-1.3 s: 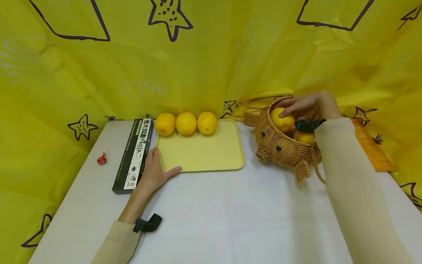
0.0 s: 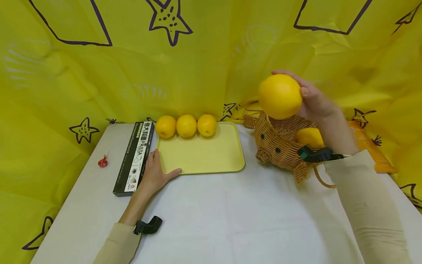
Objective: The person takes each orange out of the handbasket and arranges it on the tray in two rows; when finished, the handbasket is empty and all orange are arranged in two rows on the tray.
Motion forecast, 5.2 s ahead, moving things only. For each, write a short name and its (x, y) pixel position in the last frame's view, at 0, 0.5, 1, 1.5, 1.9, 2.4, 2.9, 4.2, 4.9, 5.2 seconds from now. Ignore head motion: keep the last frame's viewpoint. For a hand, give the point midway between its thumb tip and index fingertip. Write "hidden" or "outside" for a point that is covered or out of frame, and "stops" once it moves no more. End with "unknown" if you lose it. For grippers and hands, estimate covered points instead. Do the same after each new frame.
orange: (280, 96) (256, 92) (241, 97) (227, 106) (225, 111) (226, 117) (226, 119) (227, 124) stops
right hand: (289, 81) (265, 77) (248, 84) (229, 96) (228, 104) (229, 110) (229, 114) (230, 112) (256, 115) (271, 115)

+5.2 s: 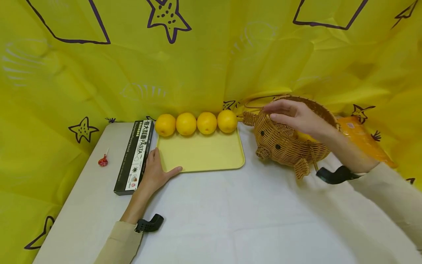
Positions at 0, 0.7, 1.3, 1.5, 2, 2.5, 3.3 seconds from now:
orange: (308, 137) (308, 137) (308, 137) (308, 137) (308, 137) (312, 133) (302, 107)
right hand: (271, 112) (308, 116) (304, 121) (304, 122) (304, 126) (303, 130) (303, 96)

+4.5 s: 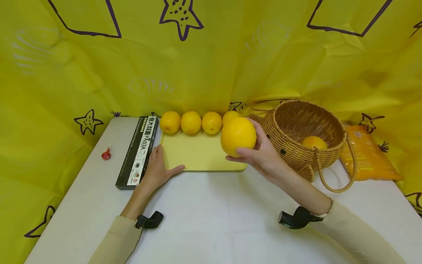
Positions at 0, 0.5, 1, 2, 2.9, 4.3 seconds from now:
orange: (239, 137) (198, 128) (179, 131) (166, 138) (168, 141) (168, 141)
right hand: (241, 134) (201, 124) (182, 126) (166, 132) (167, 135) (215, 154)

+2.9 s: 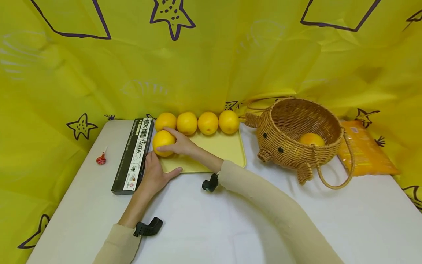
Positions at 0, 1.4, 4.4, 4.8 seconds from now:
right hand: (163, 137) (212, 155) unknown

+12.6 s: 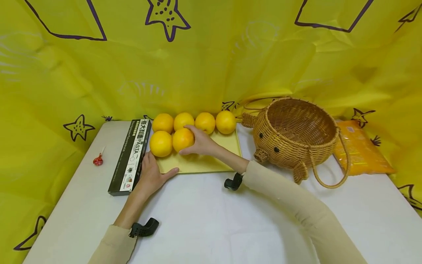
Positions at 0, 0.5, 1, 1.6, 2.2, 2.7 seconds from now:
right hand: (185, 139) (184, 141) (195, 138) (276, 121) (287, 115) unknown

